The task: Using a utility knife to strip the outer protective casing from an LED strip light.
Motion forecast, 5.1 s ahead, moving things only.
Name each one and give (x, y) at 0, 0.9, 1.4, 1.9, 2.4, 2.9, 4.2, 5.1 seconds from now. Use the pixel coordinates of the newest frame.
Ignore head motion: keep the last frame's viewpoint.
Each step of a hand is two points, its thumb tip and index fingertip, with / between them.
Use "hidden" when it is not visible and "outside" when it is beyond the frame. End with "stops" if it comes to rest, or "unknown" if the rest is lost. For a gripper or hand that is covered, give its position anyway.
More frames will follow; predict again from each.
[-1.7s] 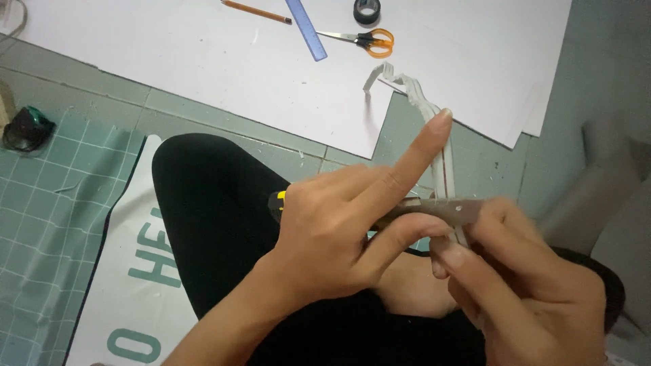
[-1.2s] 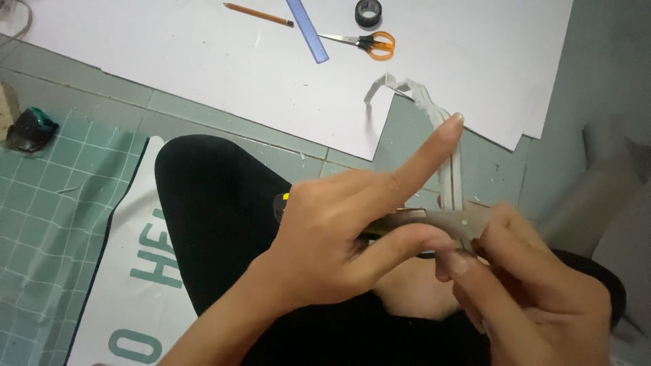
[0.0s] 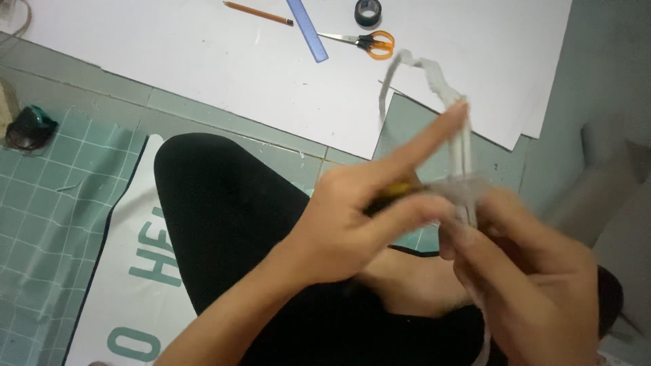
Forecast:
yellow and black utility knife: (399, 190) (362, 170) (359, 165) (393, 206) (391, 209) (393, 207) (393, 217) (396, 210)
white LED strip light: (464, 193) (444, 188) (442, 182) (436, 191) (447, 200) (452, 197) (451, 208) (452, 201)
left hand: (443, 210)/(452, 114) (428, 184)/(418, 100) (423, 186)/(410, 94) (431, 220)/(412, 106) (434, 228)/(417, 109) (449, 224)/(427, 112) (440, 237)/(439, 128) (438, 239)/(445, 128)
right hand: (463, 231)/(449, 197) (443, 237)/(451, 200) (442, 231)/(452, 201) (444, 231)/(453, 193) (445, 263)/(443, 197) (458, 246)/(443, 208) (449, 260)/(448, 237) (452, 242)/(451, 214)

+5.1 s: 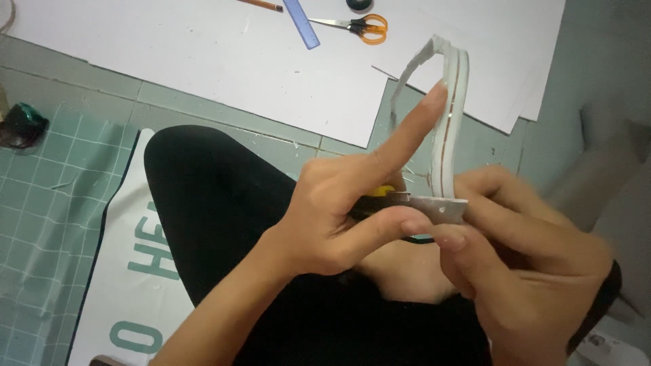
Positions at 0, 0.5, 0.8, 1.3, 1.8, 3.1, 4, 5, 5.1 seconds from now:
yellow and black utility knife: (382, 200) (380, 200) (383, 201) (381, 204) (383, 214) (382, 217) (384, 222) (349, 161) (347, 175)
white LED strip light: (442, 189) (448, 189) (458, 187) (460, 191) (477, 196) (480, 195) (480, 201) (459, 199) (456, 197)
left hand: (426, 229)/(431, 112) (431, 225)/(442, 125) (431, 232)/(443, 112) (433, 229)/(442, 106) (451, 233)/(458, 123) (454, 231)/(461, 122) (445, 236)/(470, 139) (389, 165)/(394, 69) (412, 191)/(390, 69)
right hand: (443, 231)/(442, 202) (451, 231)/(446, 204) (448, 228)/(443, 214) (454, 236)/(444, 195) (471, 239)/(453, 215) (473, 228)/(454, 203) (469, 233)/(473, 278) (468, 244)/(471, 210) (462, 237)/(465, 206)

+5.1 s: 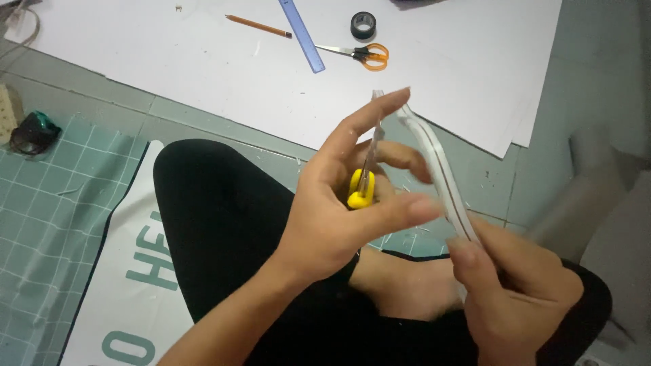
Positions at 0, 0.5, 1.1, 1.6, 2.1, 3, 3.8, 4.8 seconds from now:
yellow and black utility knife: (361, 189) (362, 184) (358, 183) (352, 182) (350, 179) (384, 209) (389, 215) (382, 202)
white LED strip light: (457, 213) (447, 206) (453, 199) (444, 191) (432, 187) (438, 190) (447, 203) (441, 186)
left hand: (422, 206)/(403, 95) (425, 202)/(407, 99) (422, 198)/(405, 108) (412, 191)/(393, 104) (405, 189)/(386, 102) (448, 235)/(431, 119) (452, 240)/(455, 140) (440, 231)/(452, 134)
right hand: (462, 252)/(465, 222) (449, 240)/(443, 212) (451, 228)/(450, 202) (446, 220)/(445, 197) (442, 217)/(446, 195) (441, 236)/(449, 253) (447, 255)/(443, 266) (447, 237)/(455, 256)

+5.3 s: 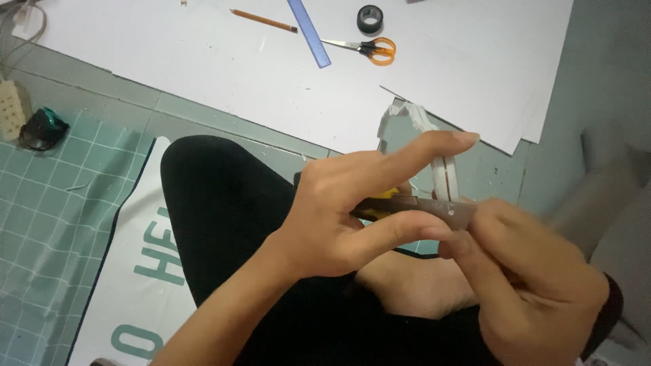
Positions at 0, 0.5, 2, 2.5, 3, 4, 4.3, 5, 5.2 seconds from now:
yellow and black utility knife: (384, 204) (387, 204) (367, 184) (367, 174) (372, 181) (387, 183) (357, 167) (368, 168) (376, 183)
white LED strip light: (447, 192) (448, 191) (448, 190) (447, 192) (450, 187) (451, 166) (437, 165) (429, 167) (441, 167)
left hand: (443, 233)/(459, 146) (443, 227)/(462, 152) (434, 215)/(409, 113) (432, 206)/(431, 112) (435, 213)/(441, 125) (447, 194)/(441, 185) (421, 168)/(412, 164) (424, 170)/(423, 160) (430, 192)/(424, 186)
right hand: (452, 239)/(459, 262) (449, 239)/(467, 269) (450, 239)/(450, 215) (454, 254)/(448, 233) (455, 255)/(453, 237) (475, 143)/(460, 121) (450, 166)/(449, 142) (459, 172)/(440, 169) (464, 128)/(455, 89)

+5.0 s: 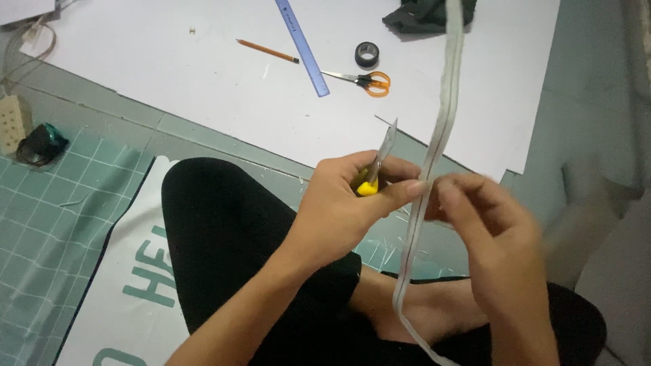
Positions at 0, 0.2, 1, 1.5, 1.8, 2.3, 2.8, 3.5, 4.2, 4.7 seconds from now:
yellow and black utility knife: (368, 187) (375, 201) (350, 183) (347, 186) (347, 186) (345, 186) (345, 186) (342, 184) (340, 176) (363, 204)
white LED strip light: (423, 188) (435, 188) (414, 193) (414, 193) (414, 193) (410, 193) (408, 194) (398, 197) (421, 196) (421, 199)
left hand: (420, 190)/(418, 182) (425, 211)/(419, 205) (400, 180)/(403, 177) (396, 186)/(402, 183) (396, 184)/(401, 186) (395, 187)/(398, 186) (394, 188)/(394, 189) (384, 193)/(378, 193) (388, 163)/(373, 161) (416, 202)/(395, 117)
right hand: (451, 194)/(433, 190) (455, 154)/(447, 119) (414, 221)/(405, 194) (415, 225)/(406, 198) (417, 224)/(406, 197) (413, 224)/(402, 200) (409, 224)/(396, 198) (400, 229)/(390, 210) (431, 204)/(399, 184) (435, 205)/(399, 174)

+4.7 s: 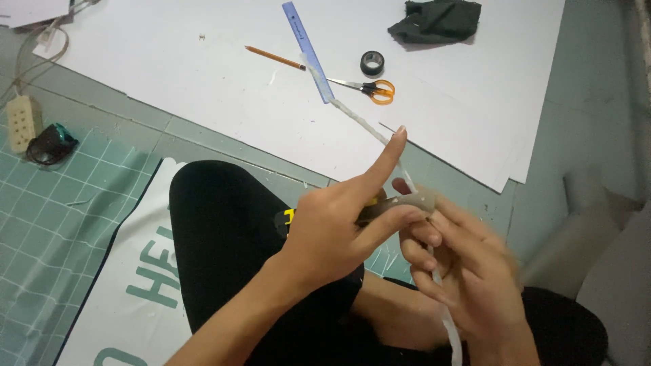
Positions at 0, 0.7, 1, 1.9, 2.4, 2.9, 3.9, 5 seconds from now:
yellow and black utility knife: (366, 211) (372, 220) (376, 222) (378, 223) (379, 220) (382, 226) (387, 225) (389, 224)
white LED strip light: (423, 208) (424, 196) (431, 196) (440, 198) (440, 200) (443, 204) (447, 208) (451, 208)
left hand: (419, 211)/(400, 128) (432, 221)/(423, 140) (437, 222)/(430, 142) (444, 232)/(443, 146) (445, 237)/(445, 147) (448, 231)/(443, 149) (453, 247)/(456, 153) (459, 252)/(435, 122)
right hand: (437, 214)/(402, 183) (448, 220)/(420, 192) (456, 219)/(427, 192) (464, 218)/(434, 194) (462, 221)/(435, 195) (465, 219)/(433, 199) (468, 233)/(438, 242) (475, 231)/(439, 203)

